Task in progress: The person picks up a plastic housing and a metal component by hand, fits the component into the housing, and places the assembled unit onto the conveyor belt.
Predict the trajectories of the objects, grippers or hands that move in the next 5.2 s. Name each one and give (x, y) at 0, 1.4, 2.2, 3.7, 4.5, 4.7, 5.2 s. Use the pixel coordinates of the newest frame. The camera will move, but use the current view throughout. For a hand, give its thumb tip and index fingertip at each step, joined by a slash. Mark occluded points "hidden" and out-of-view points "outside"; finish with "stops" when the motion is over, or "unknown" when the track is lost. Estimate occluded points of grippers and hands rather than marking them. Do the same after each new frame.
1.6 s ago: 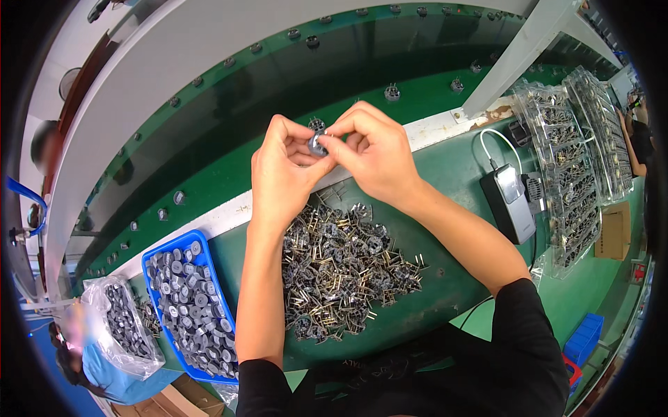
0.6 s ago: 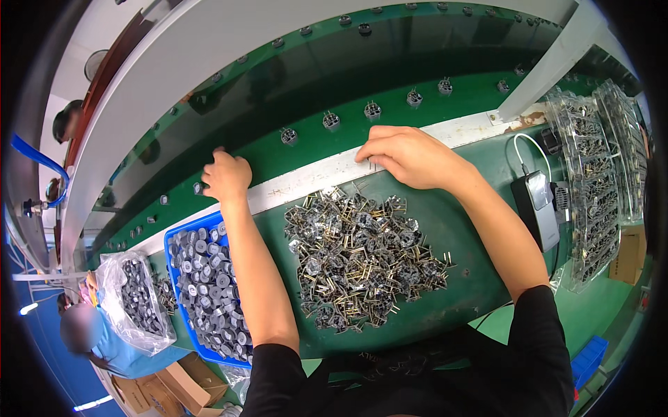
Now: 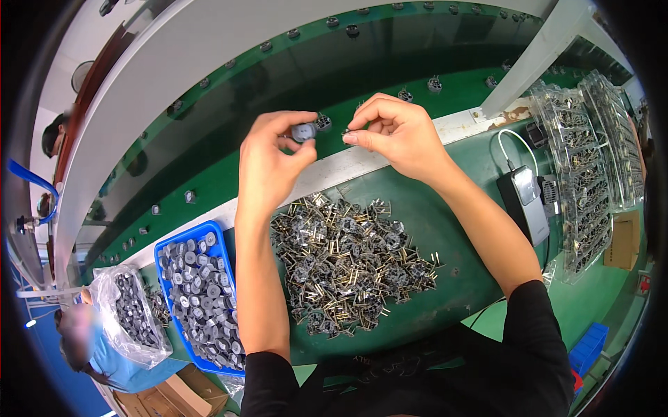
gray round plastic housing: (303, 132) (345, 105) stops
gray round plastic housing: (190, 196) hidden (307, 137) (337, 135) (309, 119) stops
gray round plastic housing: (156, 210) (156, 210) (156, 210) (156, 210) (216, 166) (233, 156) (274, 133)
pronged metal component: hidden (349, 180) (336, 148) (339, 133) hidden hidden hidden
pronged metal component: hidden hidden hidden hidden (347, 187) (353, 184) (340, 174)
left hand: (305, 146)/(306, 118) (216, 153)/(207, 146) (307, 152)/(310, 123) (348, 142)/(333, 120) (204, 169)/(183, 166) (215, 173)/(206, 166) (272, 127)/(280, 113)
right hand: (348, 140)/(347, 131) (357, 185)/(350, 183) (341, 152)/(340, 143) (349, 133)/(346, 121) (361, 184)/(341, 180) (360, 189)/(347, 182) (345, 175)/(355, 171)

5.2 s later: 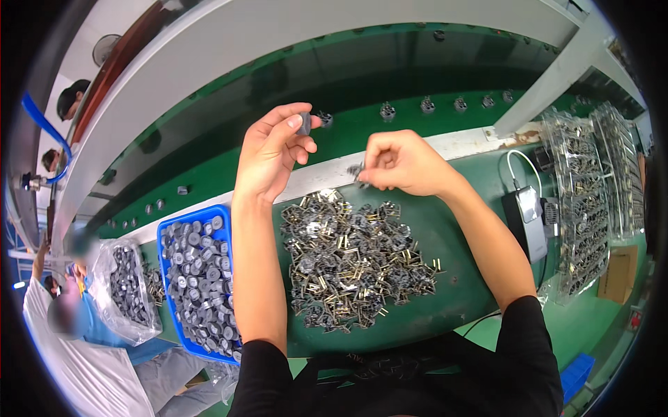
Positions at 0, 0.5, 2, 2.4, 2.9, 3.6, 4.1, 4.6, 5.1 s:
gray round plastic housing: (303, 124) (341, 139) (329, 129) (263, 143) (285, 131) stops
gray round plastic housing: hidden hidden hidden hidden hidden (319, 180) (322, 198) (338, 173) (376, 119)
gray round plastic housing: hidden hidden hidden hidden hidden (304, 198) (321, 213) (300, 212) (279, 211)
pronged metal component: (357, 172) (365, 183) hidden hidden hidden hidden hidden hidden hidden
pronged metal component: hidden hidden hidden (393, 195) (381, 170) (355, 168) (333, 199) hidden hidden
left hand: (299, 119)/(307, 107) (343, 156)/(344, 126) (325, 132)/(330, 116) (261, 134)/(255, 134) (221, 229)/(209, 206) (303, 176)/(317, 182) (322, 189)/(337, 201) (314, 204)/(320, 187) (282, 224)/(274, 190)
right hand: (362, 174)/(371, 171) (379, 180)/(361, 172) (379, 156)/(367, 140) (405, 194)/(386, 190) (393, 172)/(377, 171) (359, 168)/(353, 157) (340, 201)/(336, 193) (350, 177)/(345, 162) (395, 163)/(386, 147)

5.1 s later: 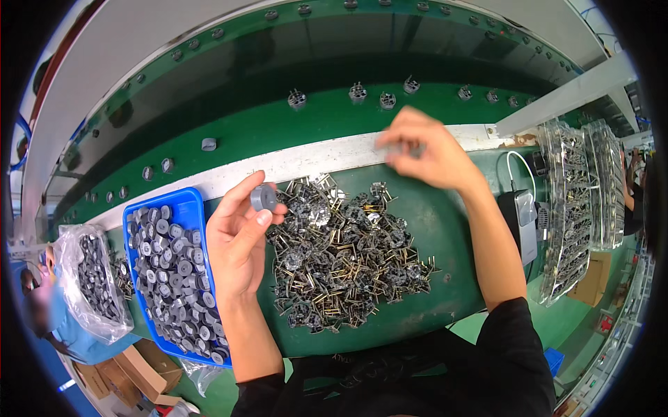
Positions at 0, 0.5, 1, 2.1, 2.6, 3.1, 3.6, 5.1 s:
gray round plastic housing: (263, 197) (278, 208) (289, 215) (306, 229) (322, 233) (322, 226) (270, 88) (315, 76)
gray round plastic housing: (209, 144) (209, 144) (209, 144) (209, 144) (209, 144) (209, 144) (209, 144) (346, 128)
pronged metal component: hidden hidden (370, 181) (332, 199) (327, 218) hidden hidden hidden
pronged metal component: hidden hidden hidden hidden hidden hidden (386, 201) (335, 133)
left hand: (267, 213)/(257, 172) (269, 210)/(275, 173) (314, 224)/(295, 186) (325, 235)/(315, 196) (328, 236)/(316, 203) (311, 218)/(306, 191) (264, 82)/(257, 80) (338, 149)/(335, 127)
right hand: (395, 150)/(386, 131) (382, 186)/(373, 176) (373, 185)/(366, 176) (344, 205)/(342, 192) (340, 220)/(338, 213) (341, 217)/(323, 197) (396, 208)/(383, 197) (345, 131)/(344, 127)

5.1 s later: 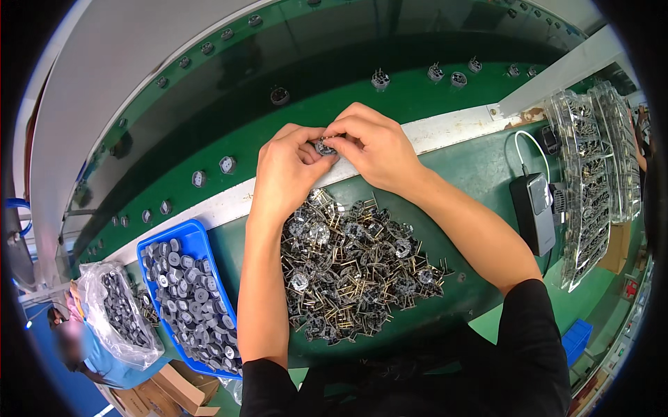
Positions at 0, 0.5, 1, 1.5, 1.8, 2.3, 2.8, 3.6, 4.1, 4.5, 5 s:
gray round plastic housing: (325, 147) (312, 142) (392, 86) stops
gray round plastic housing: (228, 165) (228, 165) (246, 153) (266, 141) (314, 132) (326, 142) (331, 144) (238, 140) (261, 129) (292, 116) (292, 116)
gray round plastic housing: (198, 178) (198, 178) (198, 178) (198, 178) (198, 178) (198, 178) (198, 178) (198, 178) (268, 140) (304, 142) (315, 137)
pronged metal component: hidden hidden (321, 187) (328, 159) (333, 141) (332, 132) (330, 136) hidden hidden hidden hidden
pronged metal component: hidden hidden hidden hidden hidden hidden hidden (319, 196) (332, 162) (332, 149) (333, 134)
left hand: (331, 159)/(324, 136) (307, 143)/(306, 129) (249, 136)/(244, 118) (274, 149)/(266, 130) (314, 139)/(311, 115) (328, 150)/(320, 128) (332, 149)/(324, 124) (240, 136)/(233, 131) (275, 148)/(265, 129) (310, 147)/(309, 121) (318, 144)/(317, 113)
right hand: (333, 141)/(332, 136) (330, 155)/(325, 145) (329, 181)/(313, 178) (326, 157)/(320, 148) (333, 134)/(326, 127) (337, 130)/(335, 123) (336, 135)/(335, 130) (326, 191)/(320, 191) (336, 147)/(330, 151) (340, 162)/(318, 154) (340, 138)/(335, 129)

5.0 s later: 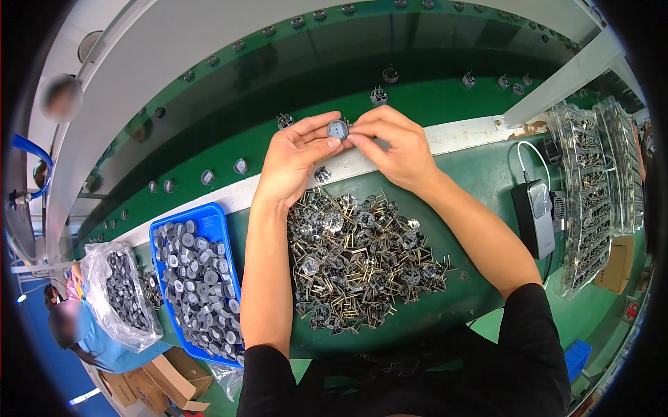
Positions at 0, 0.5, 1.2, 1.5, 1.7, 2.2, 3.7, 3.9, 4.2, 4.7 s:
gray round plastic housing: (337, 130) (335, 133) (351, 140) (350, 143) (353, 137) (385, 113) (441, 109) stops
gray round plastic housing: (241, 166) (241, 166) (241, 166) (241, 166) (241, 166) (275, 152) hidden hidden (309, 131) (340, 148)
pronged metal component: (323, 174) (323, 174) (323, 174) (323, 174) (323, 174) (323, 174) (338, 169) (327, 165) (356, 140) (342, 145)
left hand: (336, 141)/(337, 115) (339, 147)/(331, 123) (352, 153)/(337, 137) (351, 154)/(336, 138) (349, 150)/(339, 129) (273, 155)/(258, 140) unknown
right hand: (357, 138)/(353, 129) (356, 138)/(352, 133) (353, 138)/(359, 134) (351, 140)/(356, 135) (348, 139)/(352, 126) (369, 117)/(366, 100) (336, 170)/(336, 162) (330, 165)/(330, 157) (357, 135)/(356, 125) (350, 143)/(344, 135)

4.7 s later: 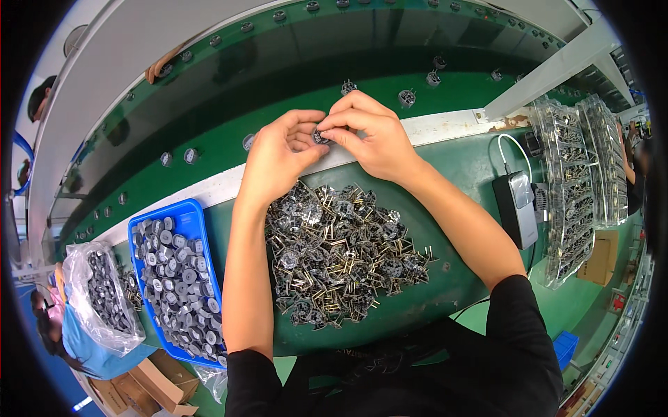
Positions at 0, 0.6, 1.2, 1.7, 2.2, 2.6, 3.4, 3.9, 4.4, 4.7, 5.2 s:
gray round plastic housing: (320, 136) (323, 136) (247, 125) (307, 103) stops
gray round plastic housing: (249, 142) (249, 142) (249, 142) (279, 133) (323, 129) (338, 159) (328, 125) (327, 126) (376, 98) (382, 97) (382, 97)
gray round plastic housing: (191, 155) (191, 155) (191, 155) (191, 155) (191, 155) (191, 155) (191, 155) (191, 155) (191, 155) (254, 129) (310, 128)
pronged metal component: hidden hidden (321, 196) (327, 136) (330, 130) (337, 128) (324, 126) hidden hidden hidden hidden
pronged metal component: hidden hidden hidden hidden hidden hidden hidden hidden hidden (324, 193) (341, 128)
left hand: (322, 149)/(321, 118) (325, 148)/(324, 124) (244, 123)/(240, 117) (284, 137)/(276, 124) (321, 139)/(320, 119) (336, 152)/(329, 125) (309, 120)/(323, 111) (312, 121)/(317, 112) (248, 123)/(240, 115) (259, 135)/(247, 123) (306, 143)/(303, 121)
right hand: (330, 134)/(323, 126) (330, 132)/(328, 127) (324, 193)/(318, 185) (335, 131)/(328, 128) (334, 131)/(330, 119) (334, 124)/(333, 119) (332, 126)/(329, 118) (326, 126)/(325, 120) (376, 97)/(375, 84) (337, 188)/(325, 179) (336, 136)/(326, 127)

